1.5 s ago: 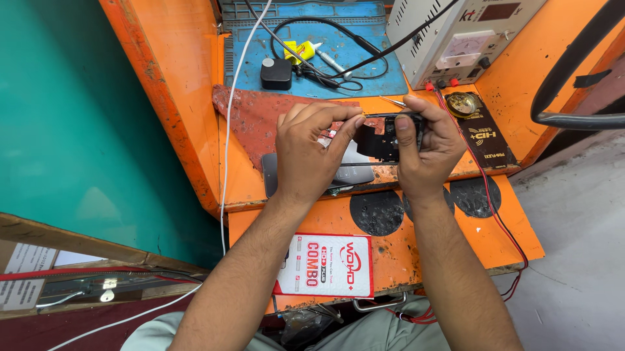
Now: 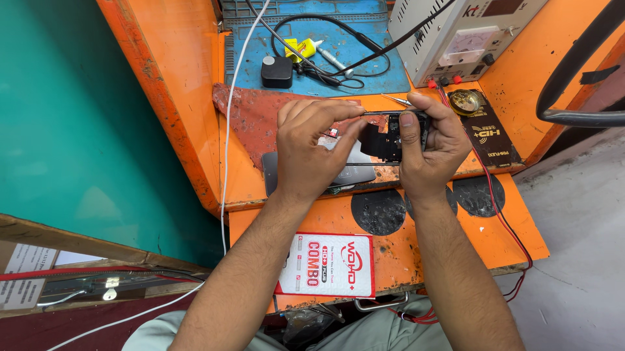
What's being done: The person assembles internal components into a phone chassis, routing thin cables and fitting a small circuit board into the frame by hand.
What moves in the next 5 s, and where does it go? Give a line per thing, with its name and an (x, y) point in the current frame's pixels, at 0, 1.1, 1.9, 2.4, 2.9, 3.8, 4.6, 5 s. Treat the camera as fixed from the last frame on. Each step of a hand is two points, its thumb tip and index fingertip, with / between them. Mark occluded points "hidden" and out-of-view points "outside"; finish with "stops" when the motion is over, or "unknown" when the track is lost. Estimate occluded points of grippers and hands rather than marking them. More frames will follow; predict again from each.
left hand: (363, 126)/(357, 112) (360, 120)/(362, 119) (360, 120)/(358, 120) (360, 119)/(362, 119) (364, 120)/(359, 115) (335, 109)/(329, 108) (354, 113)/(358, 106) (352, 111)/(354, 104)

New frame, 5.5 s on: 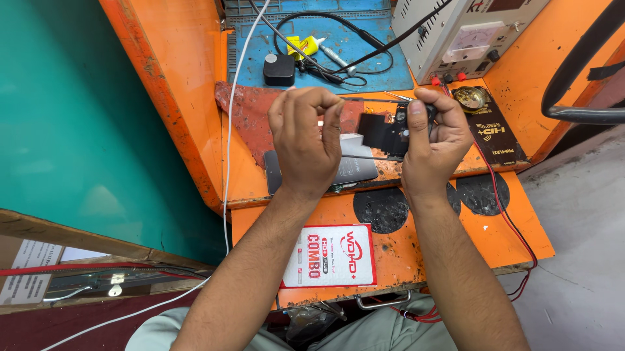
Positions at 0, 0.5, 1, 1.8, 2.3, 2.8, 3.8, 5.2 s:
left hand: (343, 104)/(337, 103) (285, 84)/(282, 89) (294, 87)/(283, 83) (352, 109)/(351, 100) (357, 114)/(357, 103) (354, 112)/(355, 110) (357, 115)/(355, 111) (339, 104)/(336, 90)
right hand: (414, 102)/(419, 93) (423, 99)/(427, 90) (419, 102)/(424, 93) (414, 106)/(420, 96) (420, 112)/(422, 96) (462, 130)/(427, 93) (461, 129)/(427, 96) (459, 123)/(432, 94)

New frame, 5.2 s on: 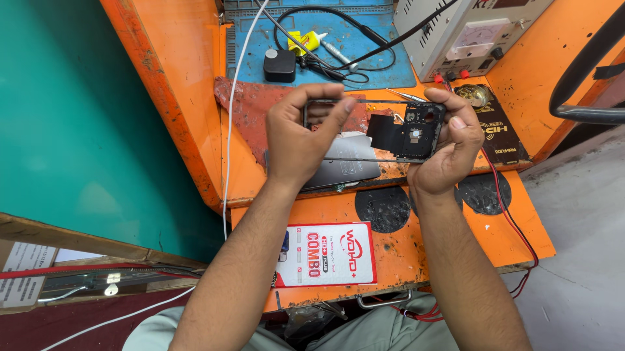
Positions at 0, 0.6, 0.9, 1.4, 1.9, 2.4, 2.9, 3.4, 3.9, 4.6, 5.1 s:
left hand: (342, 101)/(338, 87) (348, 109)/(345, 100) (348, 106)/(349, 98) (357, 113)/(352, 110) (344, 105)/(360, 84) (362, 121)/(355, 102) (346, 108)/(348, 104) (350, 109)/(348, 107) (348, 109)/(348, 104) (319, 96)/(312, 91) (304, 84)/(296, 91)
right hand: (462, 122)/(436, 92) (461, 121)/(434, 94) (469, 114)/(440, 92) (463, 123)/(437, 99) (481, 110)/(451, 92) (468, 116)/(441, 98) (468, 114)/(442, 96) (472, 115)/(445, 96) stops

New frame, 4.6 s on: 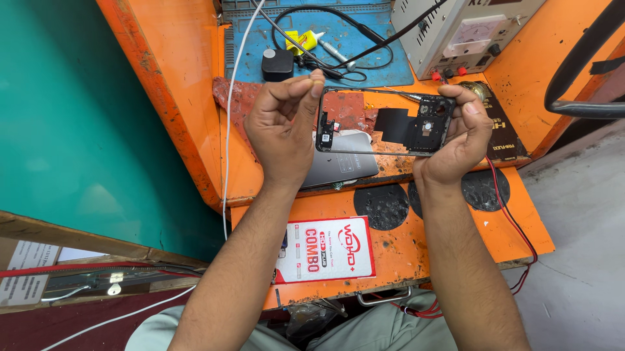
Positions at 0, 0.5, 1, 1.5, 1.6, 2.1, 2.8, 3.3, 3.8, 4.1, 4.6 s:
black phone chassis frame: (384, 122) (383, 124) (377, 126) (375, 125) (375, 126) (376, 127) (376, 125) (377, 123) (375, 125) (373, 130) (373, 131)
left hand: (318, 94)/(310, 89) (302, 82)/(295, 90) (344, 106)/(340, 100) (344, 101)/(338, 99) (341, 97)/(336, 96) (340, 105)/(334, 101) (331, 93)/(324, 93) (291, 80)/(285, 84) (330, 99)/(329, 83) (335, 105)/(335, 99) (331, 108)/(334, 102)
right hand: (476, 108)/(447, 91) (473, 111)/(447, 92) (455, 120)/(436, 97) (445, 124)/(432, 99) (443, 124)/(432, 100) (446, 120)/(430, 100) (456, 115)/(437, 97) (460, 111)/(440, 94) (455, 115)/(436, 97) (447, 123)/(432, 102) (445, 125)/(432, 102)

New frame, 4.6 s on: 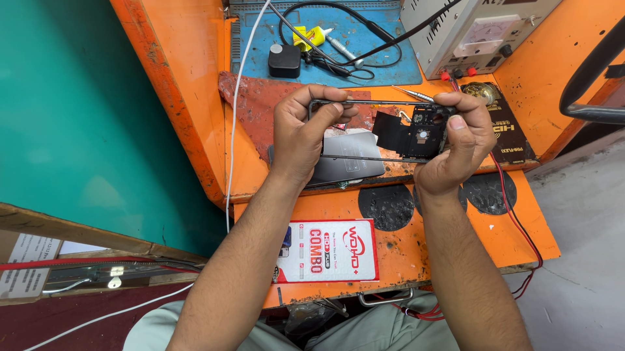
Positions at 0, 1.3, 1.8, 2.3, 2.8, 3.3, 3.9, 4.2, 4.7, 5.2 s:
right hand: (456, 124)/(443, 101) (464, 124)/(449, 101) (464, 125)/(449, 103) (465, 125)/(450, 100) (463, 124)/(449, 101) (463, 128)/(451, 102) (460, 138)/(455, 112) (456, 141)/(454, 115) stops

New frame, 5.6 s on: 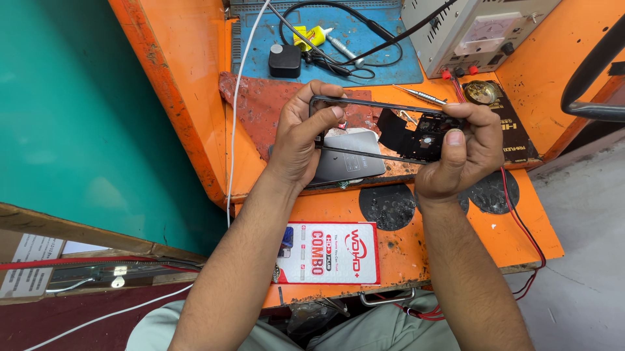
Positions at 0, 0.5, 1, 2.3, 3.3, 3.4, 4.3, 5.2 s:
black phone chassis frame: (384, 129) (381, 128) (382, 128) (380, 129) (389, 126) (391, 125) (405, 112) (414, 100)
left hand: (338, 112)/(337, 97) (335, 106)/(333, 96) (336, 110)/(333, 94) (331, 103)/(330, 87) (347, 105)/(335, 75) (350, 109)/(338, 75) (352, 106)/(351, 70) (338, 97)/(340, 84)
right hand: (454, 135)/(453, 111) (452, 136)/(451, 112) (453, 135)/(451, 110) (447, 137)/(448, 112) (461, 130)/(456, 107) (464, 128)/(457, 107) (494, 118)/(476, 102) (502, 114)/(485, 98)

